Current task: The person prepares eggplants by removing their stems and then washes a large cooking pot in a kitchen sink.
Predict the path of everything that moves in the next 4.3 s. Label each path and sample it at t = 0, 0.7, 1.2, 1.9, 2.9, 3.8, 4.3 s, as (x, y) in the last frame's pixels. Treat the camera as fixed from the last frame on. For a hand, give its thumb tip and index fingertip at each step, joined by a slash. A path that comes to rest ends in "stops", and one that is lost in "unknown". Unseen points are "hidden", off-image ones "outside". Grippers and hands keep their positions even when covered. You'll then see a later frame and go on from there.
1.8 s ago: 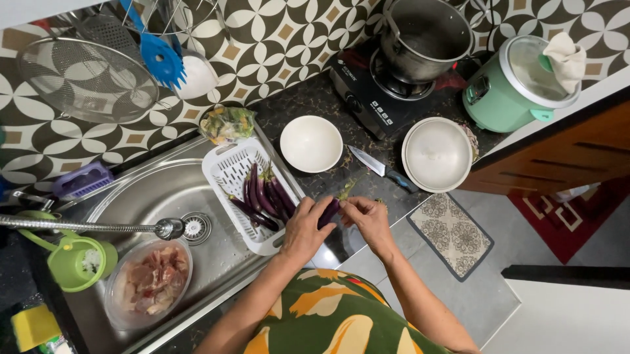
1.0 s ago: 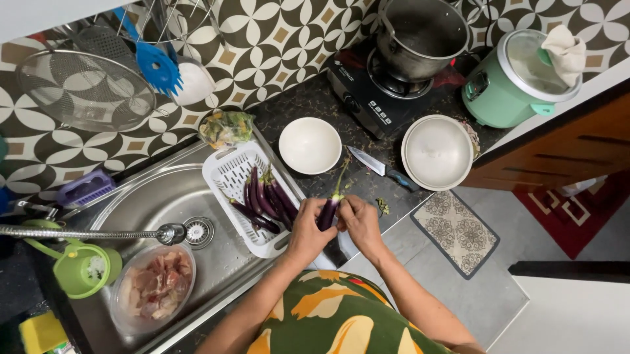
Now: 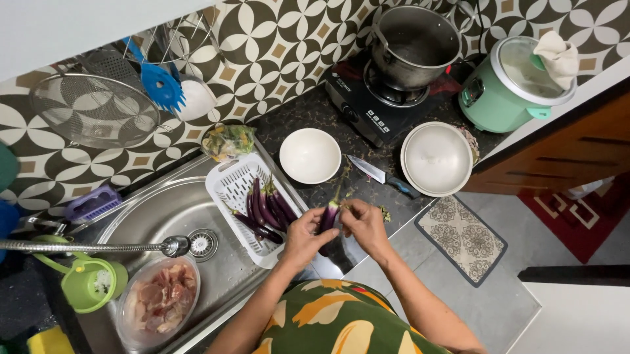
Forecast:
long-stemmed purple eggplant: (328, 221) (325, 231) (327, 232) (313, 236) hidden hidden hidden
flexible metal faucet: (89, 248) (89, 248) (89, 248) (89, 248) (89, 248) (89, 248) (47, 250)
left hand: (340, 232)/(329, 210) (331, 227)/(328, 209) (328, 226)/(331, 207) (313, 226)/(319, 212) (193, 269)/(180, 264) (68, 224)/(30, 216) (136, 255)/(143, 242)
right hand: (341, 210)/(337, 209) (339, 212)/(334, 209) (340, 207)/(334, 208) (330, 211)/(325, 209) (288, 226)/(285, 215) (298, 272)/(295, 265) (258, 257)/(255, 252)

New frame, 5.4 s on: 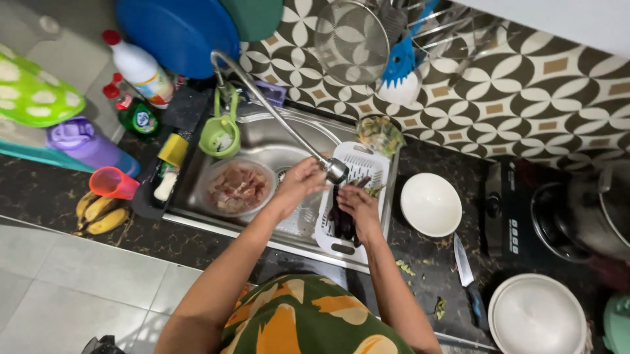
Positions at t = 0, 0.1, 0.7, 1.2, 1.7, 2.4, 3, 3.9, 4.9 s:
left hand: (320, 174)/(322, 159) (327, 182)/(323, 156) (313, 181)/(314, 160) (311, 183)/(313, 164) (321, 190)/(324, 172) (320, 209)/(321, 202) (324, 227)/(316, 219) (318, 158)/(321, 152) (317, 170)/(319, 168)
right hand: (348, 191)/(343, 189) (349, 197)/(344, 193) (320, 178)/(334, 153) (322, 180)/(332, 158) (356, 191)/(353, 191) (366, 208)/(369, 202) (369, 219)/(375, 211) (348, 215)/(351, 204) (363, 218)/(371, 206)

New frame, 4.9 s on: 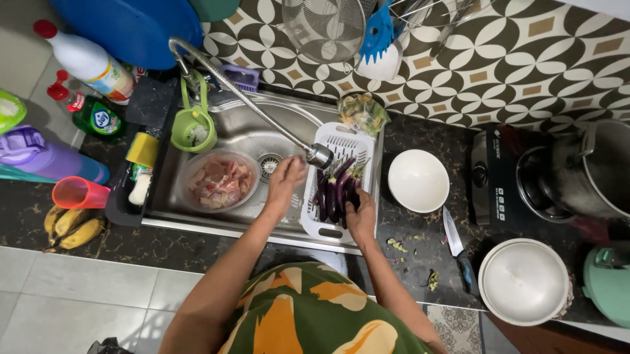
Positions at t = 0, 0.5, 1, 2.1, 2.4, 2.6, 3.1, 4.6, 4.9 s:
bunch of purple eggplants: (336, 194) (336, 194) (336, 194) (338, 180) (341, 176) (340, 178) (333, 191) (305, 166) (310, 170)
left hand: (297, 160)/(299, 157) (312, 176)/(312, 172) (313, 189)/(311, 181) (330, 184)/(322, 172) (335, 174)/(323, 171) (339, 179)/(330, 179) (322, 164)/(327, 175) (313, 151)/(307, 150) (314, 138)/(300, 146)
right hand: (350, 202)/(358, 189) (358, 206)/(363, 192) (336, 175)/(326, 170) (338, 185)/(355, 174) (340, 190)/(352, 174) (340, 185)/(352, 166) (326, 187)/(333, 169) (303, 163)/(307, 156) (304, 167)/(311, 157)

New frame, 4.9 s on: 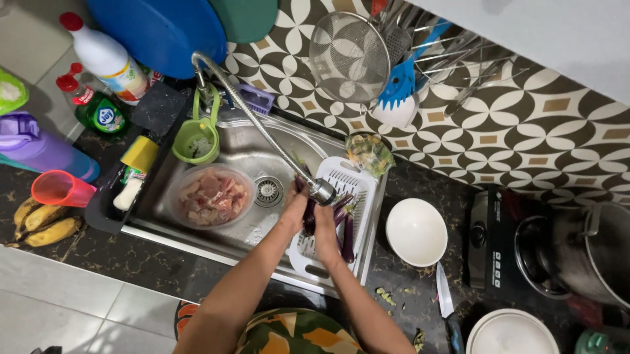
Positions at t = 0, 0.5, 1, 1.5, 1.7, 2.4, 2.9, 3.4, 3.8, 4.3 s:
bunch of purple eggplants: (309, 207) (301, 206) (310, 217) (304, 217) (304, 217) (298, 210) (319, 216) (321, 219) (304, 216) (290, 215)
left hand: (319, 175)/(302, 179) (311, 184)/(307, 186) (322, 182)/(317, 188) (318, 204)/(310, 199) (320, 205)/(311, 199) (307, 188)/(306, 187) (330, 190)/(328, 193) (323, 205)/(319, 198) (315, 197)/(309, 196) (290, 189)/(297, 190)
right hand: (303, 206)/(312, 194) (305, 228)/(305, 211) (326, 235)/(343, 213) (319, 204)/(318, 194) (319, 197)/(313, 198) (327, 196)/(316, 216) (313, 213)/(331, 205) (313, 235)/(332, 199) (309, 235)/(313, 200) (315, 222)/(319, 209)

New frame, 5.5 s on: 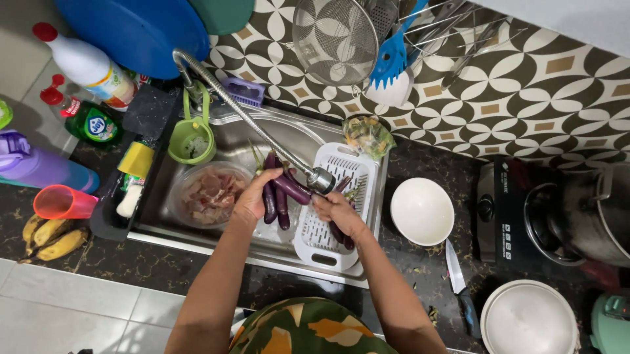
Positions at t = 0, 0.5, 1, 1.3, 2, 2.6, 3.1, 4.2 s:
bunch of purple eggplants: (281, 193) (290, 201) (281, 207) (282, 210) (272, 210) (272, 209) (281, 209) (288, 213)
small brownish-purple eggplant: (341, 187) (341, 187) (331, 191) (324, 193) (307, 200) (305, 184) (295, 179) (297, 198)
left hand: (283, 172)/(280, 172) (293, 185)/(293, 183) (281, 183)/(284, 179) (275, 183)/(281, 180) (260, 179)/(271, 182) (259, 178)/(272, 182) (273, 177)/(281, 178) (283, 183)/(292, 185)
right hand: (314, 200)/(310, 200) (307, 190)/(303, 201) (331, 192)/(333, 185) (336, 189)/(343, 185) (300, 177)/(291, 178) (310, 172)/(300, 173) (295, 196)/(293, 185) (303, 197)/(304, 199)

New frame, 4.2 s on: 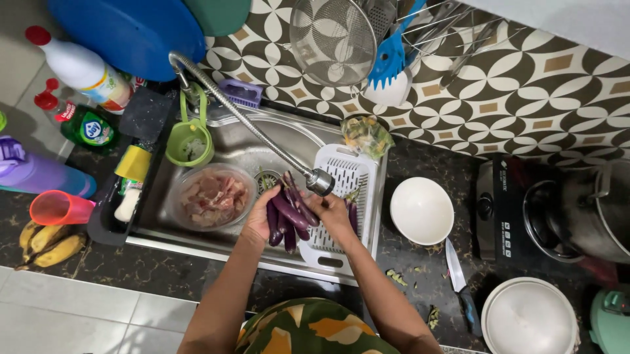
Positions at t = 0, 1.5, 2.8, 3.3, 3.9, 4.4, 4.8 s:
bunch of purple eggplants: (289, 215) (267, 213) (286, 216) (289, 220) (298, 217) (267, 199) (262, 201)
slender purple eggplant: (352, 216) (352, 216) (352, 216) (352, 216) (352, 216) (329, 207) (303, 202)
left hand: (283, 186)/(292, 187) (254, 186)/(274, 185) (277, 192)/(285, 195) (283, 193)/(291, 195) (290, 190)/(297, 193) (247, 175)/(265, 182) (240, 177)/(261, 183)
right hand: (304, 200)/(305, 201) (311, 179)/(300, 177) (291, 202)/(295, 191) (288, 195)/(290, 190) (303, 182)/(304, 193) (329, 218)/(338, 206) (308, 168)/(298, 182)

